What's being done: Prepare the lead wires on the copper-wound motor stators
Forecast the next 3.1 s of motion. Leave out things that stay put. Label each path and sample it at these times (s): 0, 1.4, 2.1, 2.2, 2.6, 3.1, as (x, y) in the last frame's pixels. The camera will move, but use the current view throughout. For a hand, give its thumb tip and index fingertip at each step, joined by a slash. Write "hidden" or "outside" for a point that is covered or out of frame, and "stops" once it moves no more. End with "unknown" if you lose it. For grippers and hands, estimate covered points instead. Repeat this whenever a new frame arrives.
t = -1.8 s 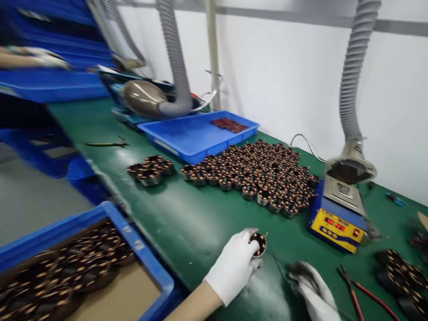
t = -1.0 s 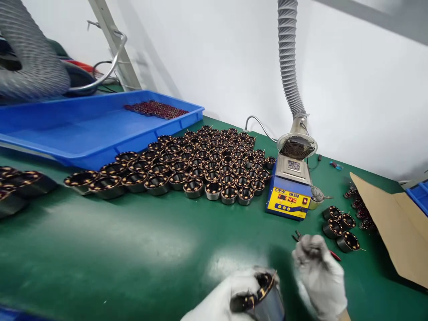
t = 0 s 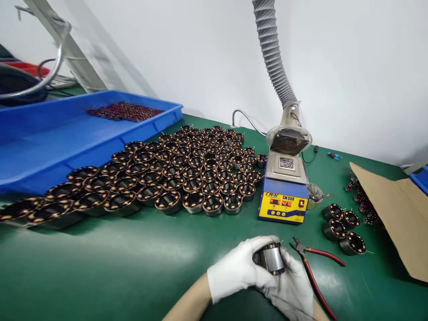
left hand: (272, 290)/(280, 244) (268, 233)/(266, 225) (244, 219)/(247, 214) (258, 233)/(255, 219) (263, 241)/(259, 240) (269, 243)/(267, 239)
right hand: (278, 248)/(261, 246) (279, 249)/(260, 253) (249, 272)/(265, 251) (249, 271)/(267, 250) (250, 271)/(264, 248) (252, 269)/(263, 251)

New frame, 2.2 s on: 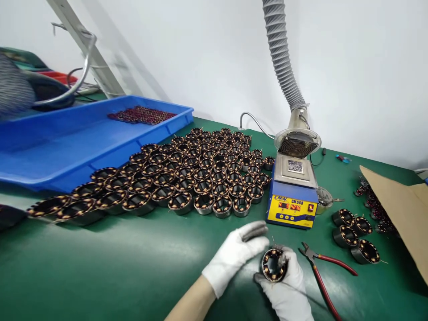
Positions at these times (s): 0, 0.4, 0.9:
left hand: (268, 237)/(264, 222) (273, 245)/(269, 244) (279, 247)/(277, 243)

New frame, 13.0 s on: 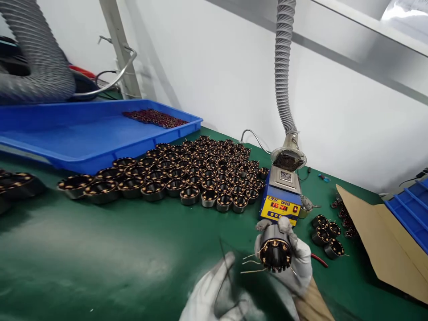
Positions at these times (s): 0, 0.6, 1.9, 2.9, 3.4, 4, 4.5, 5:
copper-wound motor stator: (276, 249) (245, 284) (245, 304) hidden hidden (230, 320) (227, 320) (214, 302)
red-handled cutting pliers: (317, 259) (296, 258) (273, 301) (273, 314) (280, 283) (267, 303) (265, 311) (277, 257)
left hand: (237, 291)/(231, 250) (259, 300)/(248, 262) (237, 298)/(249, 285) unknown
right hand: (290, 236)/(283, 231) (289, 257)/(300, 253) (290, 306)/(275, 277) (280, 320)/(264, 294) (292, 297)/(281, 271) (258, 315)/outside outside (275, 255)/(278, 252)

